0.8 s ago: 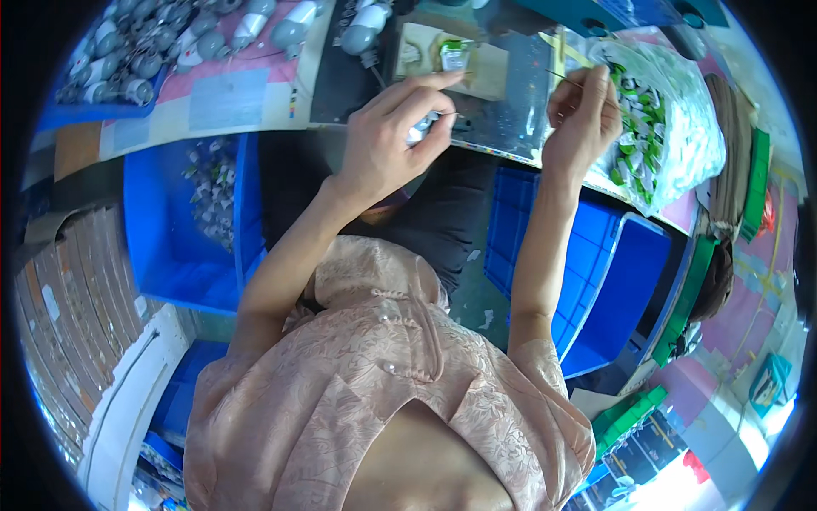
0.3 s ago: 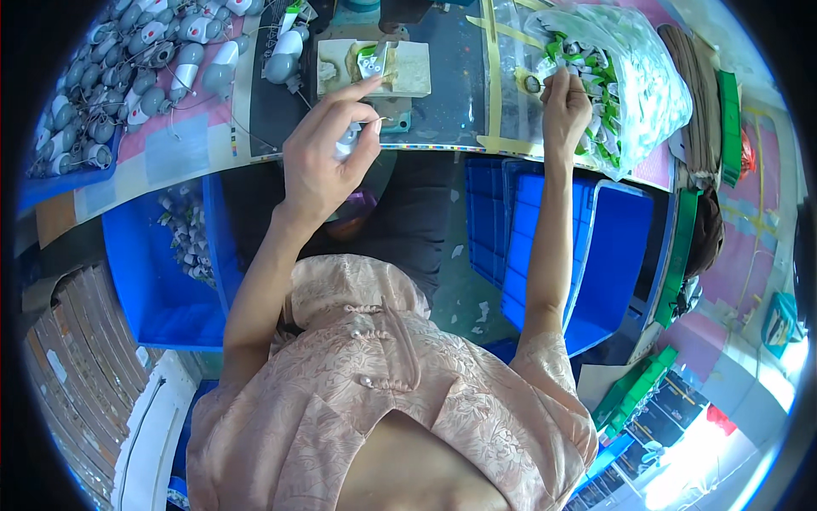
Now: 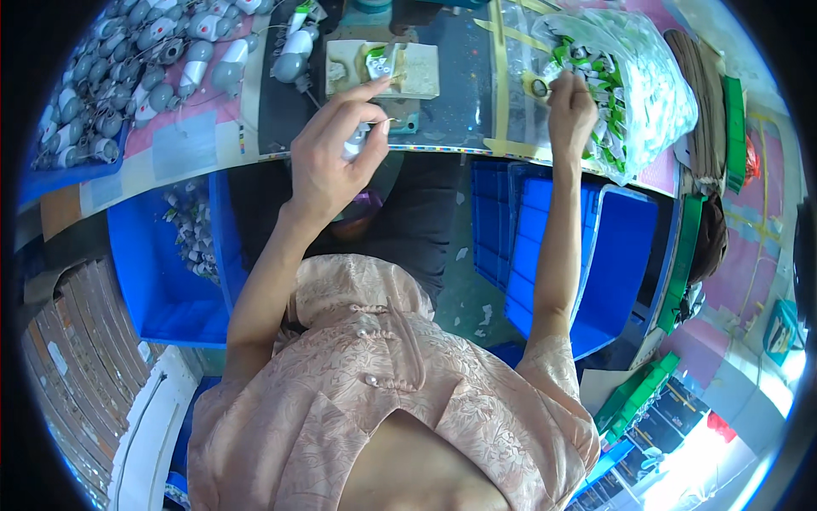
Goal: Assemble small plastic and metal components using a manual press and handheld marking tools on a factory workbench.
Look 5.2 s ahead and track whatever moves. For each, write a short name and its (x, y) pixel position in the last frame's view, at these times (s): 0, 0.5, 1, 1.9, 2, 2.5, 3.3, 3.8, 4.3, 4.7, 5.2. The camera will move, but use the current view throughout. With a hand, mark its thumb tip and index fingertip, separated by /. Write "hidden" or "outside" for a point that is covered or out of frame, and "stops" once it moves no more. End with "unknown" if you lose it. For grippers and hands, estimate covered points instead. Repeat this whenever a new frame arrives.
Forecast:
gray and white plastic part with metal wire: (356, 139) (366, 138) (368, 140) (333, 92) (335, 87) (348, 73) stops
thin wooden stick: (490, 52) (476, 45) (446, 44) (640, 82) (668, 95) (778, 186) (760, 192) (712, 201) (681, 122) (650, 72) (663, 114)
metal press lever with red ball knob: hidden hidden hidden outside outside (708, 25) (753, 95) (727, 176) (659, 178) (587, 143) (591, 147)
left hand: (381, 125)/(378, 119) (387, 124)/(381, 117) (388, 127)/(381, 117) (370, 77)/(362, 70) (367, 75)/(357, 68) (376, 62)/(365, 56) stops
right hand: (566, 75)/(557, 87) (444, 25)/(423, 50) (411, 32)/(405, 50) outside unknown

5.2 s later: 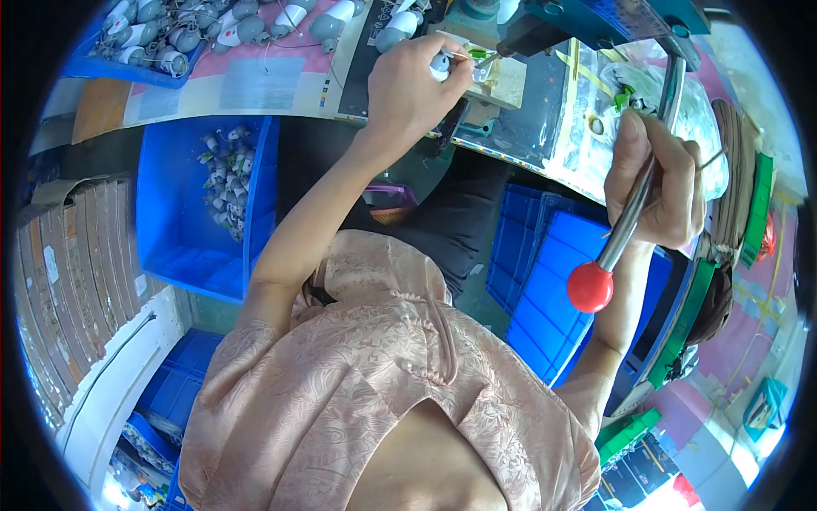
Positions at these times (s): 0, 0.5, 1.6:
thin wooden stick: (706, 164) (776, 302) (642, 213)
metal press lever with red ball knob: (643, 181) (775, 146) (651, 170)
right hand: (614, 101)/(641, 117) (776, 163)/(761, 179) (616, 141)/(619, 148)

